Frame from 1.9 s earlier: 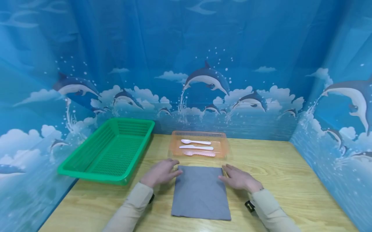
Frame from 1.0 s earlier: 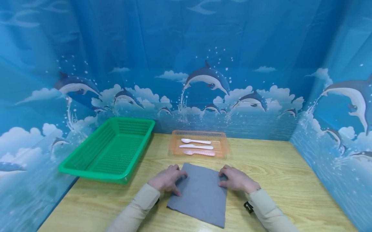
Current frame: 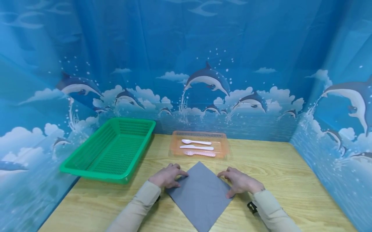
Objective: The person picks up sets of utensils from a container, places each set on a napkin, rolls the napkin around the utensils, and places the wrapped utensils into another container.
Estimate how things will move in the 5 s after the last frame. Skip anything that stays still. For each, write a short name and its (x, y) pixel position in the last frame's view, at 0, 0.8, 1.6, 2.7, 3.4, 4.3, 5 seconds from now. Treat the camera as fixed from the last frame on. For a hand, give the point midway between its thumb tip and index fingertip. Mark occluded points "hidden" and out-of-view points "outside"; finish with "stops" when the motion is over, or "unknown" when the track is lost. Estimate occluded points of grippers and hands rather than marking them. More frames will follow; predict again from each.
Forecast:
left hand: (184, 182) (181, 170) (178, 163) (178, 145) (179, 151) stops
right hand: (221, 188) (217, 177) (213, 175) (210, 152) (205, 150) (202, 154) (203, 158)

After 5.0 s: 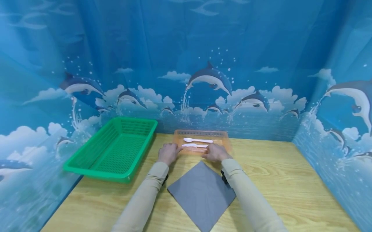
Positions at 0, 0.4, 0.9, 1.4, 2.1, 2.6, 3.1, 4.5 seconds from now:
white plastic fork: (202, 150) (203, 148) (205, 137) (209, 136) (211, 139) (209, 143) (207, 150) (203, 172)
left hand: (179, 151) (179, 151) (179, 149) (180, 144) (185, 148) (190, 156) (192, 171) (192, 188)
right hand: (205, 157) (203, 155) (209, 143) (211, 142) (209, 142) (205, 146) (203, 153) (200, 175)

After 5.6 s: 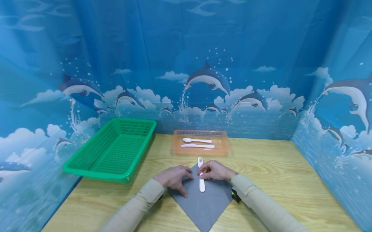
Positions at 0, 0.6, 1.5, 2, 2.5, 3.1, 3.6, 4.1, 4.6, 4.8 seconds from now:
left hand: (190, 188) (190, 188) (194, 180) (193, 166) (186, 154) (183, 145) (182, 146) (182, 148) stops
right hand: (198, 177) (199, 177) (200, 173) (201, 160) (202, 150) (204, 149) (204, 149) (203, 150) stops

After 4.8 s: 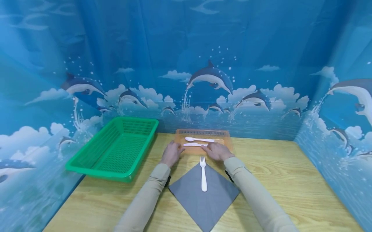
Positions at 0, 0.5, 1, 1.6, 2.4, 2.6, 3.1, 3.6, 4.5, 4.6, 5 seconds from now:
white plastic knife: (200, 145) (201, 145) (202, 146) (204, 144) (206, 138) (204, 137) (208, 136) (209, 138) (211, 143) (211, 145) (212, 153)
left hand: (183, 149) (182, 150) (182, 150) (182, 150) (182, 148) (182, 146) (182, 145) (186, 147) (189, 157) (190, 159) (192, 167)
right hand: (204, 151) (203, 151) (204, 151) (204, 146) (207, 141) (208, 141) (210, 142) (210, 143) (205, 151) (205, 152) (206, 160)

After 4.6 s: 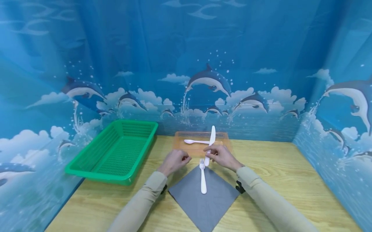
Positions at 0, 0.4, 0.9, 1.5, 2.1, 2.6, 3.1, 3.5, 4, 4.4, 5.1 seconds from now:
white plastic knife: (210, 146) (211, 154) (212, 168) (211, 172) (209, 174) stops
left hand: (189, 161) (192, 169) (194, 179) (191, 186) (191, 187) (191, 187) (192, 185) (194, 179) (192, 168) (191, 163) (185, 151)
right hand: (204, 153) (205, 162) (207, 175) (206, 181) (206, 181) (206, 182) (208, 181) (208, 175) (206, 164) (207, 158) (209, 148)

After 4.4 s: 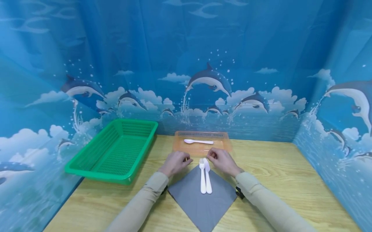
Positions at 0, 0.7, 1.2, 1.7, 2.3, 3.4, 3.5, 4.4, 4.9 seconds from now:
white plastic spoon: (198, 142) (198, 142) (198, 142) (198, 142) (198, 142) (199, 143) (198, 142) (199, 145) (206, 144)
left hand: (191, 162) (184, 150) stops
right hand: (207, 158) (209, 148) (209, 150) (206, 146) (203, 145) (204, 146) (204, 147) (207, 150) (207, 147)

